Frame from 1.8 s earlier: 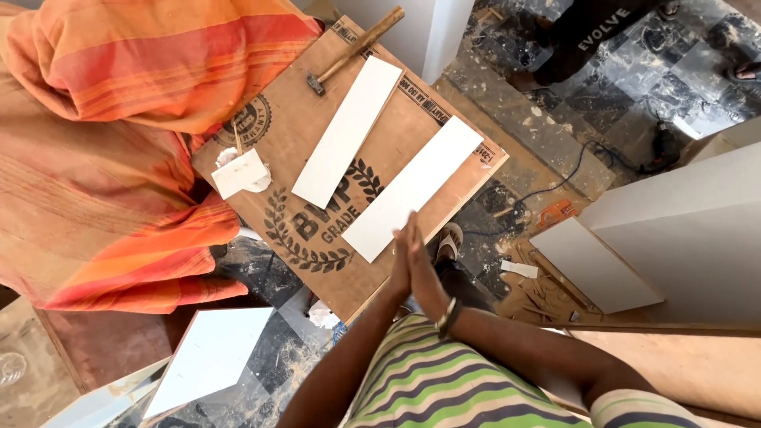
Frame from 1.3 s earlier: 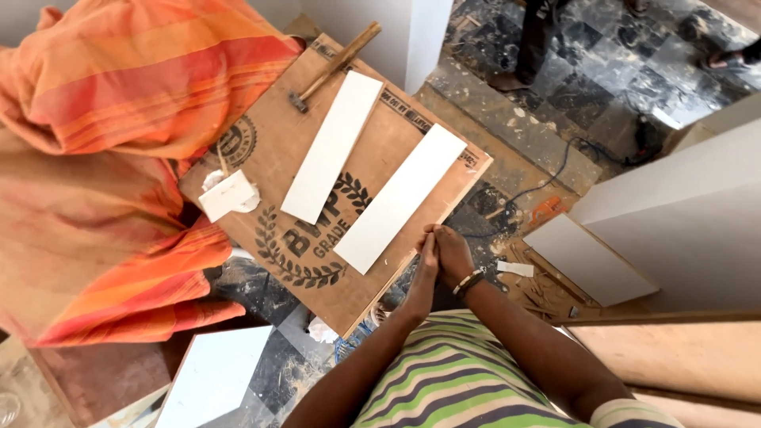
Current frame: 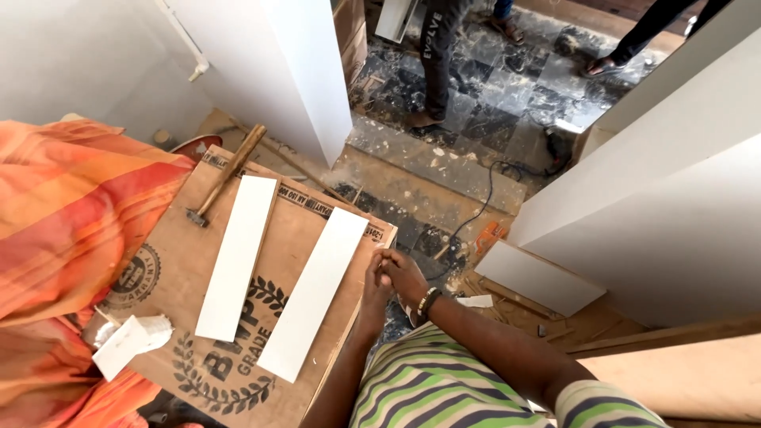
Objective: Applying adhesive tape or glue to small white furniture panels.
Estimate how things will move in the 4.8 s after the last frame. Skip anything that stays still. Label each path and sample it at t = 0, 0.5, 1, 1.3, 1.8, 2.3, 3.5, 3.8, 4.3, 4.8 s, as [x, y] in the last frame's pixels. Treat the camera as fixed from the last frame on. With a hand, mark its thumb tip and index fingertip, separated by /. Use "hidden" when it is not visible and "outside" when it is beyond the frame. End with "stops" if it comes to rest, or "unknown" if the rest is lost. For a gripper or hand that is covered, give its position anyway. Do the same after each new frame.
white laminated plywood panel: [314, 294] [314, 294] [314, 294] [314, 294] [318, 284] [323, 276] [324, 288] stops
left hand: [386, 274]/[381, 253] [425, 281]/[404, 250] [372, 265]/[382, 264] [412, 238]/[426, 232] [344, 287]/[314, 270] [296, 304]/[279, 299] [305, 378]/[282, 382] [306, 376]/[279, 382] [305, 378]/[278, 382] [305, 377]/[272, 381]
right hand: [383, 261]/[374, 255] [408, 248]/[407, 265] [381, 279]/[372, 278] [421, 263]/[398, 243] [392, 268]/[382, 258] [357, 217]/[352, 209] [359, 226]/[359, 216] [361, 225]/[363, 214] [366, 229]/[365, 218] [368, 230]/[368, 221]

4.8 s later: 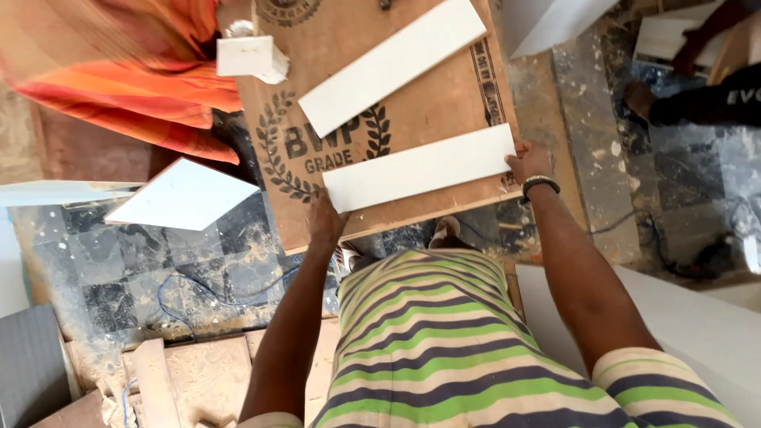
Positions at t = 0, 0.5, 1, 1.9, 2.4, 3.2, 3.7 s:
white laminated plywood panel: [420, 168] [421, 167] [421, 168] [426, 166] [428, 169] [401, 163] [401, 163]
left hand: [347, 212]/[324, 190] [347, 212]/[328, 196] [349, 212]/[328, 196] [349, 212]/[329, 195] [379, 212]/[369, 153] unknown
right hand: [507, 159]/[515, 151] [506, 163]/[516, 154] [500, 162]/[514, 154] [501, 161]/[516, 154] [532, 186]/[547, 181] [594, 285]/[593, 288] [711, 253]/[703, 260]

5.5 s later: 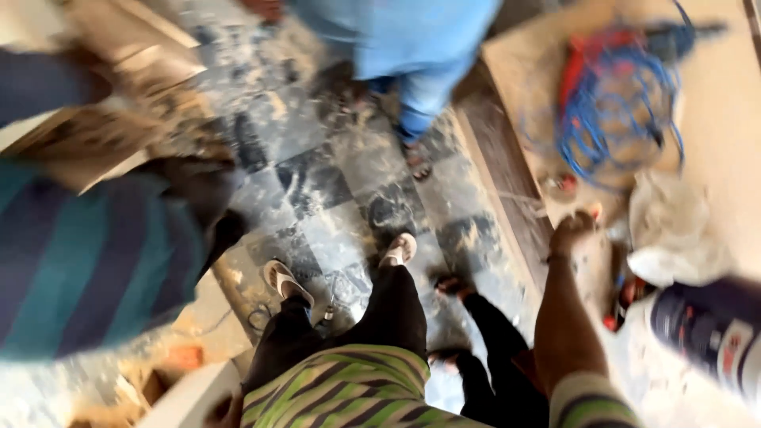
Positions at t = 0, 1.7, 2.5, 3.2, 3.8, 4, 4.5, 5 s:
right hand: [563, 218]/[572, 214] outside outside outside outside outside outside outside

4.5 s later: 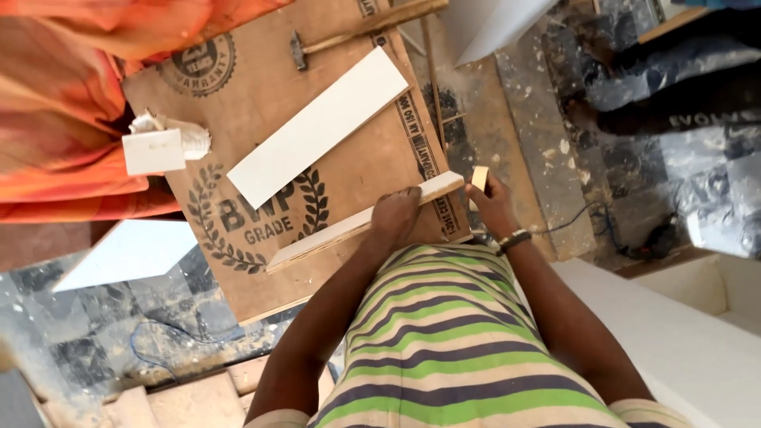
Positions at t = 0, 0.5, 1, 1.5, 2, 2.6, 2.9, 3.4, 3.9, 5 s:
roll of masking tape: [479, 182] [481, 207] [492, 192] [488, 220] [433, 226] [469, 247] [471, 218] [468, 209] [465, 218] [477, 183]
left hand: [420, 205]/[415, 197] [431, 201]/[423, 195] [429, 209]/[425, 183] [460, 250]/[443, 194] [403, 229]/[398, 209] [460, 220]/[454, 223] [467, 177]/[459, 181] [460, 177]/[449, 176] [473, 184]/[466, 174] [318, 248]/[311, 237]
right hand: [468, 186]/[468, 184] [481, 218]/[473, 213] [520, 194]/[497, 183] [517, 192]/[509, 211] [461, 221]/[453, 226] [477, 242]/[473, 209] [468, 201]/[463, 216] [467, 191]/[458, 203] [465, 191]/[457, 203] [461, 177]/[460, 173]

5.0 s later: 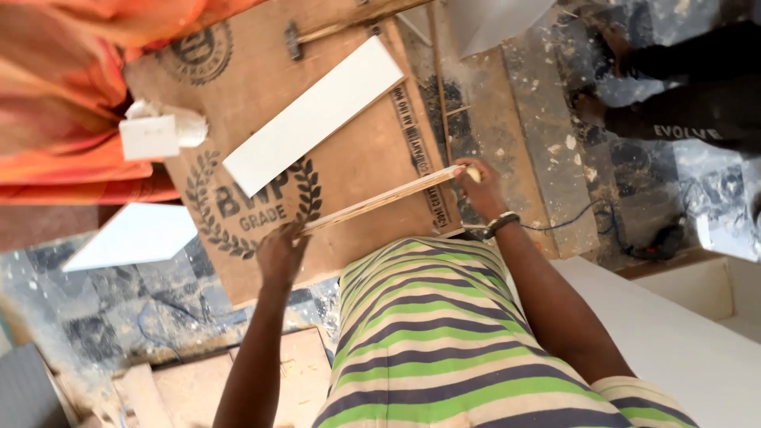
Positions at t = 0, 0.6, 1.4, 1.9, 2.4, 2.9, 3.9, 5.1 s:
white laminated plywood panel: [371, 203] [379, 197] [376, 200] [379, 199] [385, 191] [378, 197] [372, 196] [370, 199]
roll of masking tape: [471, 176] [485, 191] [284, 272] [287, 272] [292, 264] [291, 266] [367, 277] [385, 235]
left hand: [311, 235]/[305, 224] [270, 249]/[264, 241] [273, 268]/[272, 254] [265, 239]/[266, 239] [285, 228]/[278, 225] [281, 249]/[281, 236] [288, 248]/[283, 234] [347, 212]/[345, 211]
right hand: [456, 170]/[455, 165] [476, 175]/[482, 165] [273, 277]/[275, 243] [275, 257]/[274, 253] [286, 239]/[285, 246] [289, 243]/[284, 254] [373, 253]/[361, 255] [380, 243]/[385, 212]

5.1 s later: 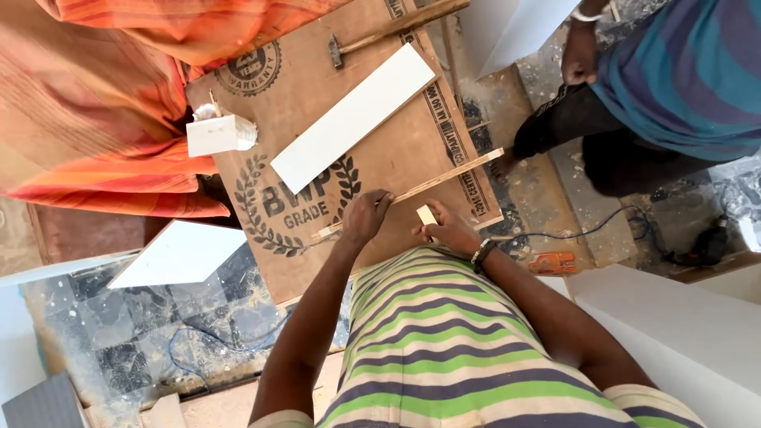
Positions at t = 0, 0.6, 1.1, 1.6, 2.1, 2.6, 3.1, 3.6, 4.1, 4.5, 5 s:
white laminated plywood panel: [409, 194] [414, 193] [409, 193] [410, 188] [412, 185] [408, 183] [305, 196] [240, 262] [282, 254] [306, 242] [304, 236]
roll of masking tape: [428, 221] [420, 225] [417, 220] [416, 220] [413, 222] [446, 226] [360, 205] [267, 230] [311, 205] [313, 203] [332, 222]
left hand: [393, 195]/[390, 197] [418, 197]/[414, 198] [409, 174]/[405, 178] [419, 187]/[413, 182] [419, 187]/[414, 179] [410, 187]/[402, 180] [307, 211]/[319, 209] [258, 269]/[260, 258] [217, 294]/[191, 281] [239, 280]/[235, 275] [240, 278]/[236, 271]
right hand: [425, 228]/[426, 200] [418, 217]/[412, 194] [414, 196]/[409, 210] [411, 204]/[407, 215] [418, 193]/[411, 200] [443, 204]/[436, 202] [345, 238]/[352, 228] [261, 275]/[264, 252] [318, 244]/[309, 229] [317, 242]/[313, 225] [325, 239]/[326, 235]

